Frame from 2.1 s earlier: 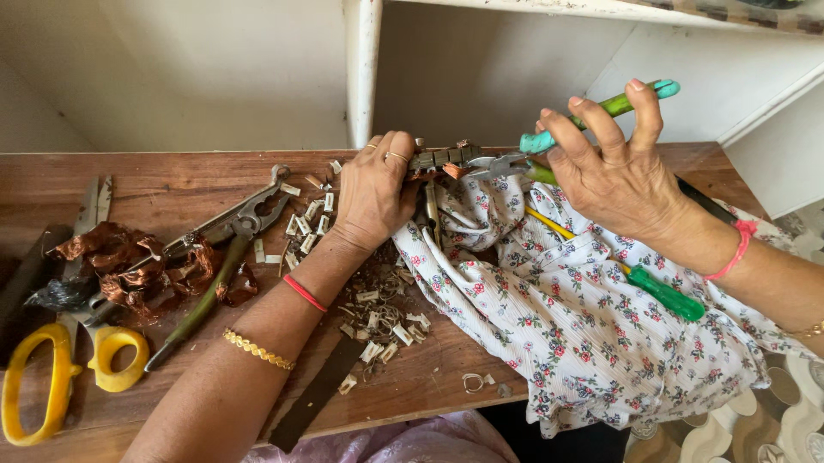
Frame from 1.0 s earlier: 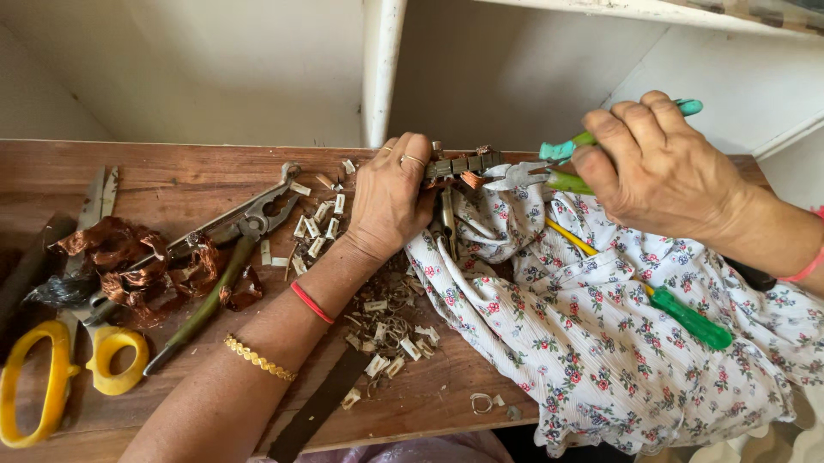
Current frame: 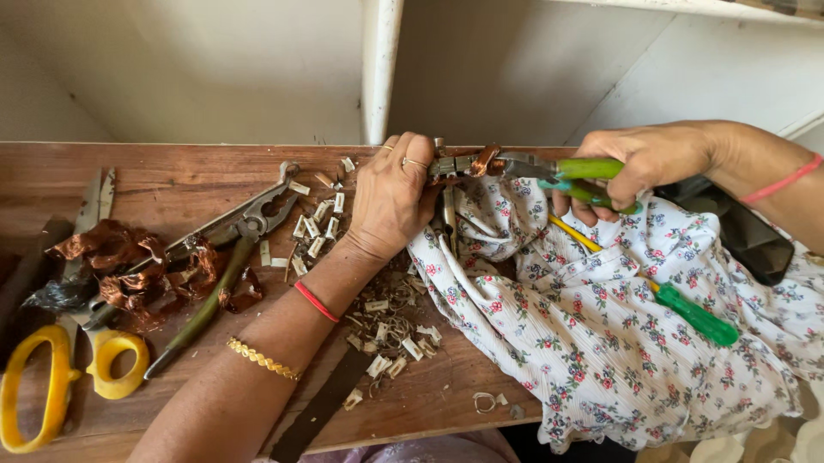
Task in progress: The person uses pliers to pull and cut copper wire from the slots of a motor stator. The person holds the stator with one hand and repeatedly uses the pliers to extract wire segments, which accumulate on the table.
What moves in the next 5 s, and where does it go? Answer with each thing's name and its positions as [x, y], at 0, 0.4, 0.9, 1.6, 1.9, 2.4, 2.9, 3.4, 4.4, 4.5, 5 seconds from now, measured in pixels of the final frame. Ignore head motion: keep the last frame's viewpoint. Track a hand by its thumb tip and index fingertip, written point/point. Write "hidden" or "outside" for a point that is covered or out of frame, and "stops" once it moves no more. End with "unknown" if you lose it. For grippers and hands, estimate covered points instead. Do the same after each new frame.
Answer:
green-handled cutting pliers: [556, 175] [555, 193] [558, 185] [559, 168] [553, 162] [540, 205] [530, 207] [526, 218] [564, 175] stops
motor stator with shaft: [451, 170] [456, 167] [456, 167] [455, 167] [454, 169] [449, 169] [456, 171] [462, 162] [453, 168] [453, 168] [466, 159]
small copper wire bundle: [484, 162] [479, 184] [479, 180] [483, 177] [482, 170] [488, 149] [486, 157] [472, 183] hidden hidden hidden
left hand: [433, 182]/[430, 152] [436, 181]/[430, 153] [438, 183]/[427, 155] [434, 185]/[426, 157] [434, 184]/[424, 158] [437, 179]/[421, 156] [476, 219]/[463, 141] [482, 193]/[465, 176] [153, 241]/[153, 254] [207, 189]/[192, 206] [472, 177]/[461, 151]
right hand: [619, 210]/[564, 219] [594, 205]/[580, 155] [591, 195]/[595, 187] [586, 155]/[596, 150] [578, 150]/[588, 149] [565, 247]/[559, 245] [554, 240]/[539, 229] [540, 229]/[545, 215] [569, 215]/[579, 176] stops

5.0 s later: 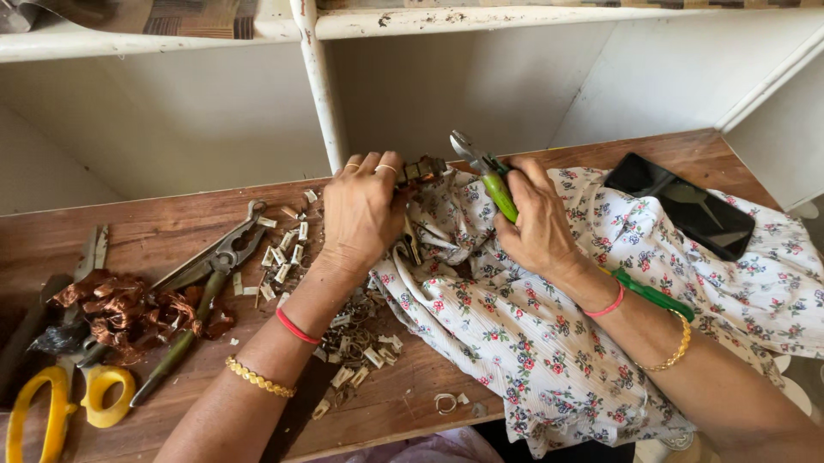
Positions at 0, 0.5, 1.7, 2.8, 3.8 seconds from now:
green-handled cutting pliers: [491, 176] [510, 161] [484, 167] [513, 185] [511, 215]
motor stator with shaft: [402, 177] [404, 193] [405, 184] [421, 209] [427, 209]
left hand: [409, 192]/[394, 171] [410, 195]/[382, 175] [414, 193]/[386, 175] [426, 224]/[429, 191] [425, 222]/[429, 189]
right hand: [503, 212]/[506, 182] [512, 200]/[506, 170] [527, 178]/[527, 156] [570, 188]/[574, 171] [589, 255]/[560, 205]

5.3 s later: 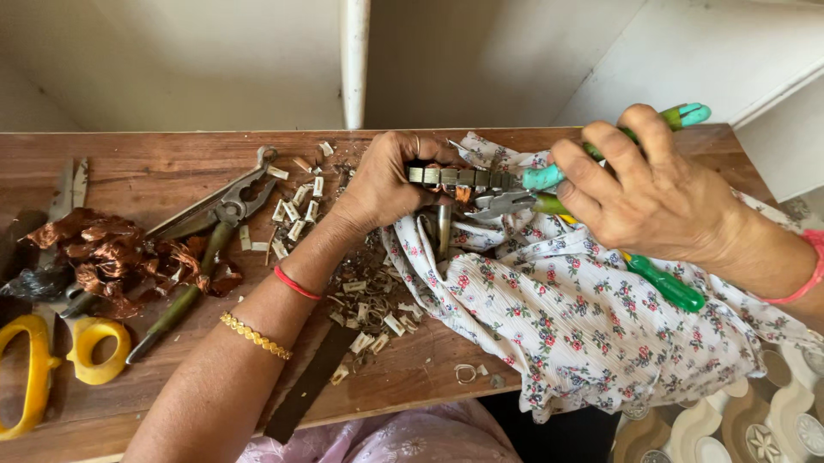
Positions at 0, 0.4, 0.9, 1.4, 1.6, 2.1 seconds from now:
green-handled cutting pliers: [541, 190] [576, 185] [558, 182] [546, 183] [545, 183] [548, 191]
left hand: [452, 201]/[465, 167] [453, 201]/[458, 179] [454, 196]/[462, 170] [458, 192]/[446, 171] stops
right hand: [574, 183]/[592, 171] [620, 194]/[627, 174] [593, 190]/[604, 162] [580, 192]/[597, 187] [572, 203]/[584, 178] [590, 234]/[582, 228]

